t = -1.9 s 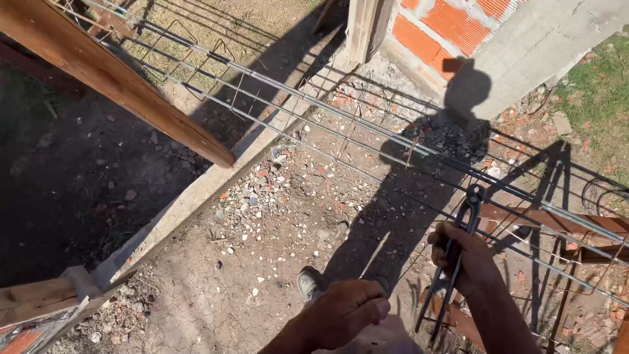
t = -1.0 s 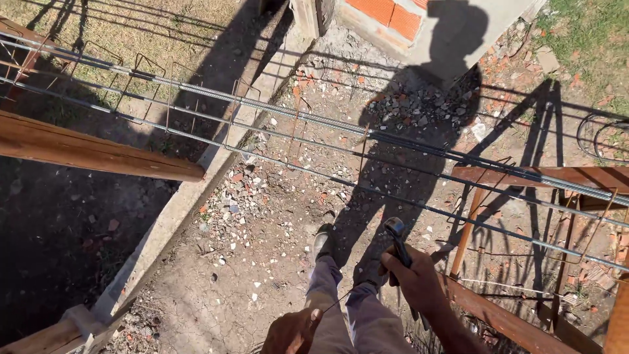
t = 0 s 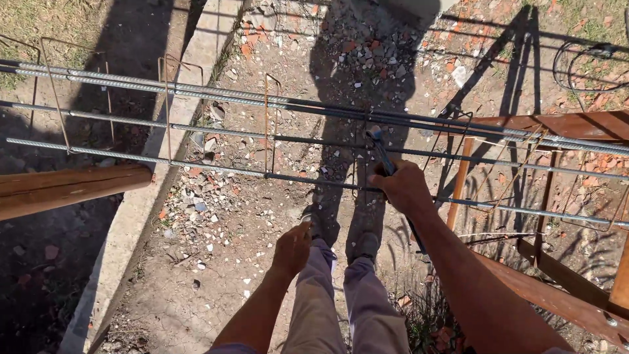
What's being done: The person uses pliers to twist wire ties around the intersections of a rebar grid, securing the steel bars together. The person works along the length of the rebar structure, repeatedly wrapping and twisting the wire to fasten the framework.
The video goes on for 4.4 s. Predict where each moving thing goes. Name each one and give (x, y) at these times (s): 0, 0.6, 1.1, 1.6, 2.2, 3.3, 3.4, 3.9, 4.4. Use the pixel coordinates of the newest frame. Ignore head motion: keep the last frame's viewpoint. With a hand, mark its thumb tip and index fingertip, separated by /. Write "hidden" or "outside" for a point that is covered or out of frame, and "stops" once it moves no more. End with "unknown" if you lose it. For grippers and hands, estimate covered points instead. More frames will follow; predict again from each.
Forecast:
long-handled steel pliers: (396, 182) (382, 174) (390, 162) (390, 165) (390, 169) (378, 206) (377, 208) (383, 210) (391, 209)
bundle of tie wire: (295, 251) (328, 219) (334, 215) (339, 213) (339, 212) hidden hidden hidden hidden
left hand: (307, 232)/(312, 227) (346, 199)/(353, 182) (351, 195)/(356, 182) (358, 191)/(360, 181) (359, 191)/(358, 178) (357, 195)/(359, 187) (356, 195)/(358, 188) (355, 195)/(354, 189) (360, 192)/(352, 187)
right hand: (373, 179)/(378, 176) (359, 174)/(363, 166) (365, 162)/(371, 157) (363, 158)/(372, 156) (359, 158)/(371, 159) (353, 191)/(358, 201) (355, 193)/(359, 205) (368, 207)/(372, 209) (377, 204)/(384, 196)

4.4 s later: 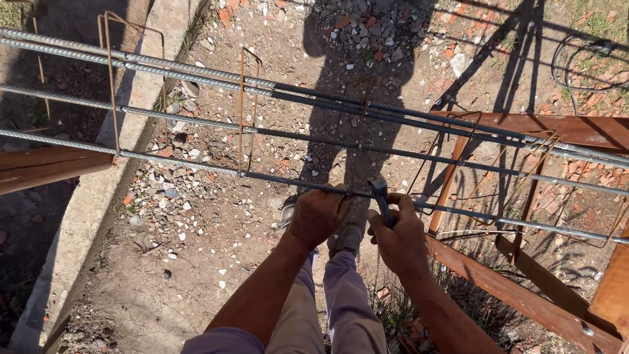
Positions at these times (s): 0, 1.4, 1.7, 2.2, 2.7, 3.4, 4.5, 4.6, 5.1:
long-handled steel pliers: (387, 218) (368, 215) (372, 213) (372, 209) (366, 205) (364, 202) (357, 301) (352, 296) (339, 283)
bundle of tie wire: hidden hidden hidden hidden hidden (307, 282) (304, 292) (303, 292) (303, 301)
left hand: (353, 197)/(344, 190) (353, 194)/(346, 194) (350, 192)/(342, 194) (345, 201)/(347, 191) (350, 211)/(343, 209) (352, 203)/(348, 218) (337, 209)/(341, 205) (337, 208)/(343, 205) (337, 212)/(346, 210)
right hand: (372, 212)/(381, 203) (376, 178)/(361, 183) (364, 182)/(357, 183) (346, 192)/(352, 192) (346, 187)/(354, 189) (345, 186)/(350, 182) (353, 328)/(346, 302) (351, 320)/(342, 291) (334, 296)/(328, 270)

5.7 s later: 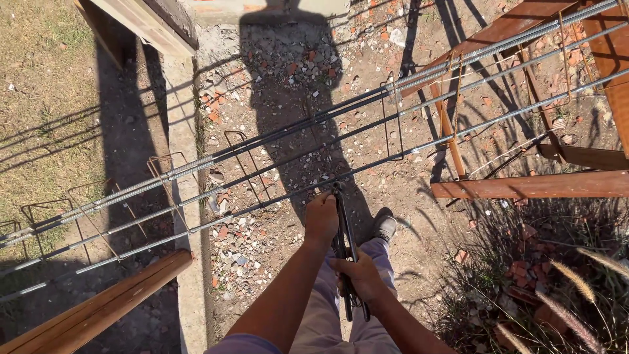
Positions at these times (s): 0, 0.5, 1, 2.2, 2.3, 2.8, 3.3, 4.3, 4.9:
long-handled steel pliers: (347, 244) (346, 248) (351, 244) (346, 244) (344, 247) (351, 229) (361, 234) (370, 232) (385, 254)
left hand: (331, 196)/(332, 192) (362, 207)/(348, 210) (370, 214)/(350, 215) (358, 235)/(349, 230) (352, 238)/(345, 237) (375, 218)/(366, 222) (377, 216)/(373, 219) (376, 213)/(379, 229) (380, 220)/(383, 236)
right hand: (330, 261)/(341, 258) (332, 279)/(335, 271) (339, 279)/(355, 284) (345, 288)/(343, 295) (341, 295)/(336, 297) (354, 284)/(361, 279) (370, 276)/(379, 264) (393, 278)/(393, 260) (407, 274)/(391, 288)

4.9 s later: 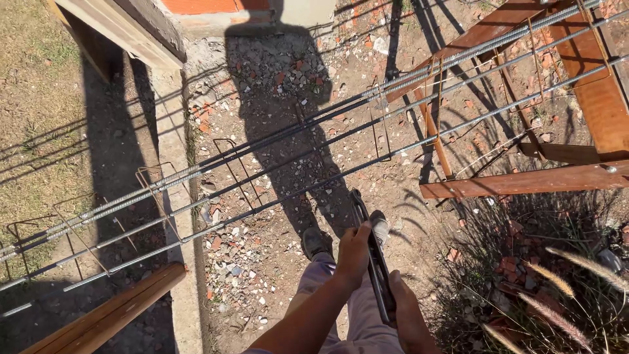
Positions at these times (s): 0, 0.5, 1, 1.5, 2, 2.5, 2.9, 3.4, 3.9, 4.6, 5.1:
long-handled steel pliers: (374, 254) (394, 227) (436, 199) (489, 163) (517, 156) (531, 172) (544, 177) (557, 156) (508, 140) (481, 112) (503, 117)
bundle of tie wire: hidden (397, 262) (358, 227) (459, 194) (501, 213) (472, 229) (509, 265) (480, 286) (431, 264) (376, 159) (385, 150)
left hand: (367, 221)/(371, 236) (371, 191)/(391, 213) (366, 158)/(382, 179) (458, 169)/(467, 190) (511, 184)/(506, 219) (471, 241)/(476, 222) (480, 285)/(501, 282) (494, 272)/(491, 290) (437, 259)/(440, 252) (390, 137)/(381, 140) (399, 137)/(395, 139)
right hand: (395, 271)/(382, 287) (413, 275)/(431, 296) unknown

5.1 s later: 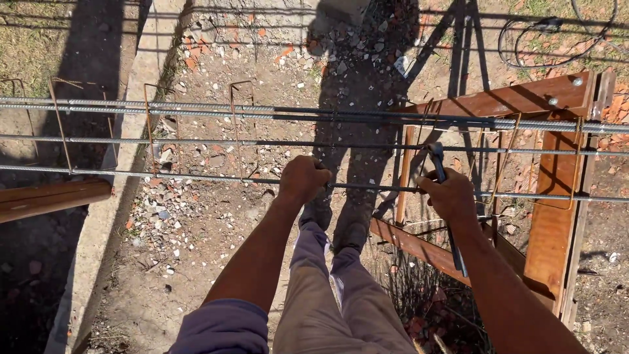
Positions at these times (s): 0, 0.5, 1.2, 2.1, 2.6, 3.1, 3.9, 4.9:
long-handled steel pliers: (447, 202) (437, 218) (546, 191) (425, 181) stops
bundle of tie wire: (309, 179) (309, 179) (264, 274) (282, 255) (300, 218) (309, 204) hidden hidden
left hand: (327, 174)/(326, 172) (329, 167)/(326, 167) (273, 256)/(276, 254) (287, 236)/(289, 237) (311, 202)/(311, 190) (328, 185)/(330, 182) (326, 183)/(325, 176) (326, 179)/(321, 181)
right hand: (420, 182)/(426, 181) (417, 193)/(416, 200) (552, 164)/(532, 174) (358, 177)/(366, 164) (325, 153)/(326, 157) (324, 149)/(330, 155) (335, 200)/(338, 204) (336, 173)/(339, 182)

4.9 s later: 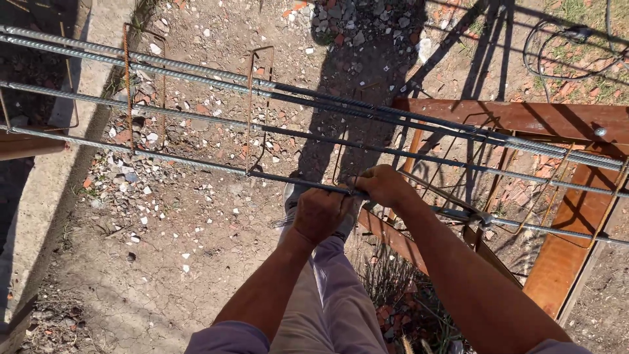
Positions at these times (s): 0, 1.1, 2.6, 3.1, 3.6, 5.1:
long-handled steel pliers: (452, 206) (452, 206) (452, 206) (452, 206) hidden (358, 270)
bundle of tie wire: hidden hidden hidden (336, 313) (323, 320) (311, 321)
left hand: (352, 193)/(345, 193) (351, 193)/(346, 191) (354, 207)/(343, 211) (355, 212)/(347, 216) (350, 215)/(354, 212) (341, 212)/(341, 218)
right hand: (355, 179)/(355, 189) (355, 197)/(355, 187) (349, 198)/(355, 201) (353, 195)/(354, 200) (422, 217)/(440, 184) (356, 287)/(348, 282)

